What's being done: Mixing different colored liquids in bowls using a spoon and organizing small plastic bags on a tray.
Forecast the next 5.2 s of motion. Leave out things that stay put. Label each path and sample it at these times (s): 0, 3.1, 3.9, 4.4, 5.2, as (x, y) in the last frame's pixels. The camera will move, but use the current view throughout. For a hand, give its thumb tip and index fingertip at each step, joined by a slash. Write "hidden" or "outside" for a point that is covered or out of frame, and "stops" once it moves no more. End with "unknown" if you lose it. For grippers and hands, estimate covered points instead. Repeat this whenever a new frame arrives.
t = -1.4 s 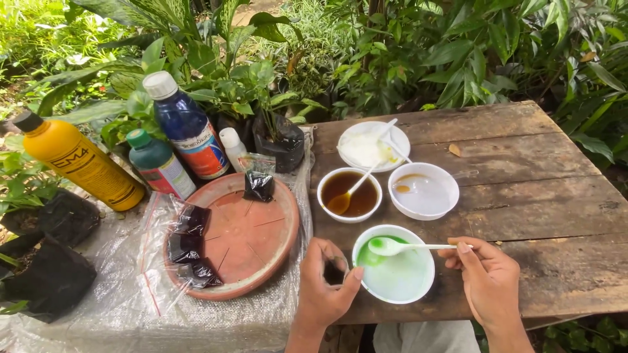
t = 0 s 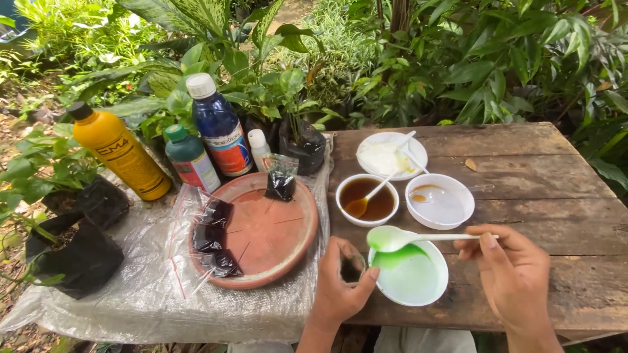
white plastic spoon with green residue: (412, 237) (413, 262) (402, 253) (404, 267) (411, 249)
white bowl with green liquid: (408, 270) (408, 270) (408, 270) (408, 270) (412, 251)
small zip bag of dark green liquid: (351, 268) (352, 274) (346, 276) (345, 274) (341, 276)
right hand: (482, 240)/(466, 234) (509, 282)/(490, 261) (485, 262)/(473, 256) (435, 260)/(435, 265) (442, 238)/(445, 231)

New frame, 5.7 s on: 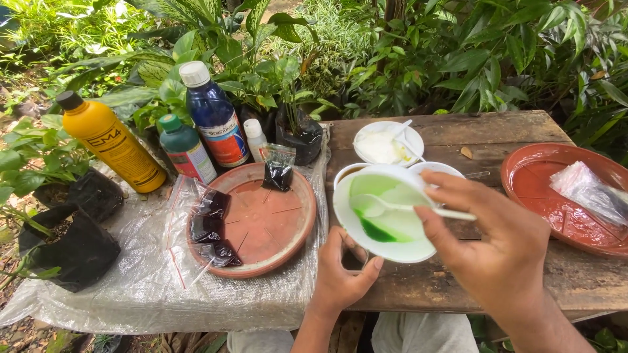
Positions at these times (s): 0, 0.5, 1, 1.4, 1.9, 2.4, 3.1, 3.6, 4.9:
white plastic spoon with green residue: (400, 207) (413, 219) (420, 226) (425, 231) (425, 237) (425, 237) (425, 237) (425, 237) hidden
white bowl with green liquid: (391, 213) (345, 225) (356, 231) (421, 235) (406, 252) stops
small zip bag of dark green liquid: (353, 259) (353, 259) (353, 261) (345, 261) (346, 266) (327, 262) (257, 186) (244, 166) (245, 168)
left hand: (380, 258)/(353, 252) (376, 259)/(364, 237) (379, 260)/(362, 239) (379, 267)/(340, 247) (327, 254)/(327, 248) (306, 237)/(309, 246) (245, 178)/(245, 180) (226, 153)/(233, 159) (230, 153)/(232, 150)
right hand: (421, 204)/(428, 192) (364, 258)/(367, 237) (392, 254)/(395, 237) (452, 219)/(457, 218) (426, 264)/(442, 229) (344, 245)/(339, 246) (265, 172)/(264, 178) (248, 152)/(249, 158) (257, 143)/(247, 137)

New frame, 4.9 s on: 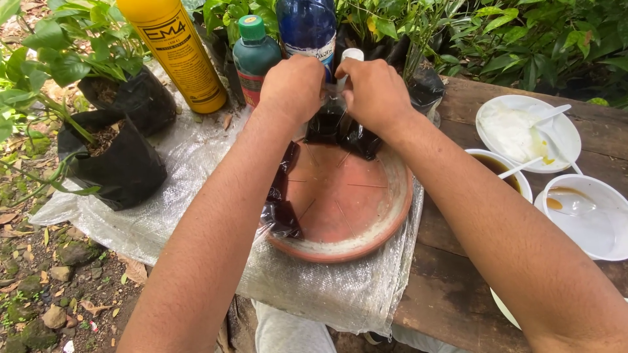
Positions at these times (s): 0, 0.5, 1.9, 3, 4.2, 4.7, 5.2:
left hand: (311, 94)/(314, 90) (312, 91)/(319, 92) (318, 94)/(317, 98) (299, 94)/(313, 104) (312, 94)/(312, 101) (308, 93)/(316, 91) (305, 133)/(323, 112)
right hand: (352, 90)/(340, 77) (350, 93)/(337, 95) (349, 101)/(345, 105) (357, 99)/(340, 90) (354, 95)/(340, 74) (351, 90)/(341, 72) (353, 98)/(342, 66)

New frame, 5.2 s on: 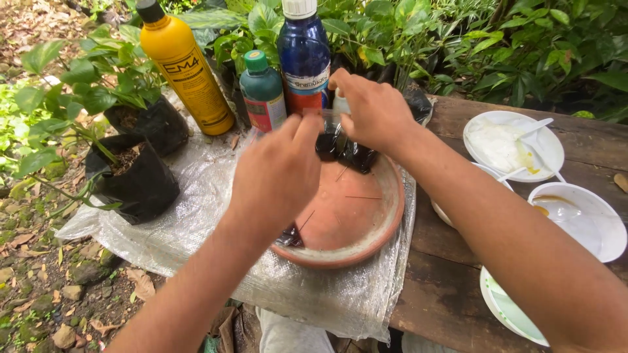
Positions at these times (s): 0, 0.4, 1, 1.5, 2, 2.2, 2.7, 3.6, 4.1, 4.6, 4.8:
white plastic spoon with green residue: hidden (540, 289) (540, 289) (540, 289) (557, 311) (549, 316) (609, 334) outside outside outside outside
white bowl with green liquid: (515, 304) (515, 304) (515, 304) (525, 293) (541, 315) (536, 326) (597, 344) outside outside outside outside
white bowl with brown liquid: (476, 191) (476, 191) (476, 191) (476, 205) (471, 204) (474, 205) (479, 239) (525, 311) (516, 305) stops
white plastic spoon stained brown: (507, 176) (507, 176) (507, 176) (502, 190) (504, 185) (508, 188) (522, 223) (595, 284) (566, 292) (539, 299) (539, 299)
nearly empty white bowl with brown residue: (579, 220) (579, 220) (579, 220) (579, 220) (579, 220) (579, 220) (579, 220) (579, 220) (565, 221) (498, 210) (500, 216)
left hand: (304, 147)/(319, 129) (361, 279)/(359, 273) (533, 223)/(495, 173) (533, 218)/(488, 154) (520, 230)/(495, 150) (520, 232)/(502, 152) (531, 272)/(520, 185) outside/(581, 242) outside (574, 242)/(577, 195) (612, 223)/(563, 184)
right hand: (348, 116)/(337, 89) (576, 197)/(597, 169) outside (585, 342)/(560, 334) (591, 341)/outside (588, 350)/outside outside outside outside outside outside

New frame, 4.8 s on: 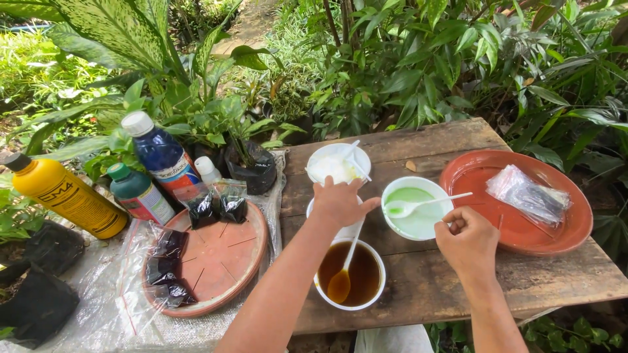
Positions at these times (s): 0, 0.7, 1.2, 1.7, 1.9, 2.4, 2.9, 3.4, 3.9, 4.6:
white plastic spoon with green residue: (420, 204) (405, 202) stops
white bowl with green liquid: (417, 209) (403, 208) stops
nearly empty white bowl with brown residue: (335, 217) (343, 214) (336, 213) (320, 210) (316, 206) stops
small empty clear zip bag: hidden hidden hidden (529, 195) (533, 192) (538, 150) (323, 267) (312, 290) (307, 260) (315, 267)
left hand: (379, 197)/(361, 181) (375, 214)/(352, 175) (367, 215)/(351, 175) (345, 212)/(329, 171) (351, 201)/(331, 167) (315, 283)/(305, 261) (364, 300)/(302, 249) (348, 295)/(308, 274) (334, 276)/(302, 252) (342, 287)/(307, 261)
right hand: (442, 227)/(443, 229) (483, 191)/(490, 187) (498, 193)/(506, 186) (515, 192)/(510, 195) (528, 188)/(519, 192) (564, 148)/(553, 155) (349, 271)/(350, 278) (334, 298)/(338, 309) (409, 263)/(408, 264) (405, 257)/(404, 263)

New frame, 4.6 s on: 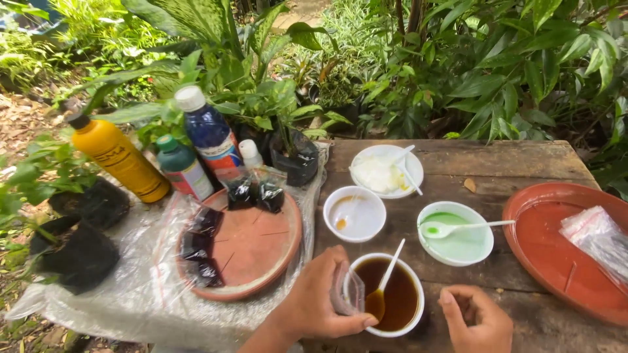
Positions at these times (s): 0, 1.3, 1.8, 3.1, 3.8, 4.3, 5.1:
small empty clear zip bag: (347, 289) (336, 331) (345, 307) (343, 227) (343, 227) (346, 225) (352, 225)
left hand: (374, 319)/(339, 280) (358, 341)/(332, 313) (356, 299)/(338, 281) (358, 208)/(339, 212) (372, 208)/(339, 212) (369, 207)/(338, 215) (362, 207)/(344, 214)
right hand: (445, 292)/(443, 297) outside/(334, 328) (329, 339)/(348, 341) (344, 277)/(356, 249) (335, 278)/(354, 250) (327, 274)/(356, 251) (335, 282)/(372, 256)

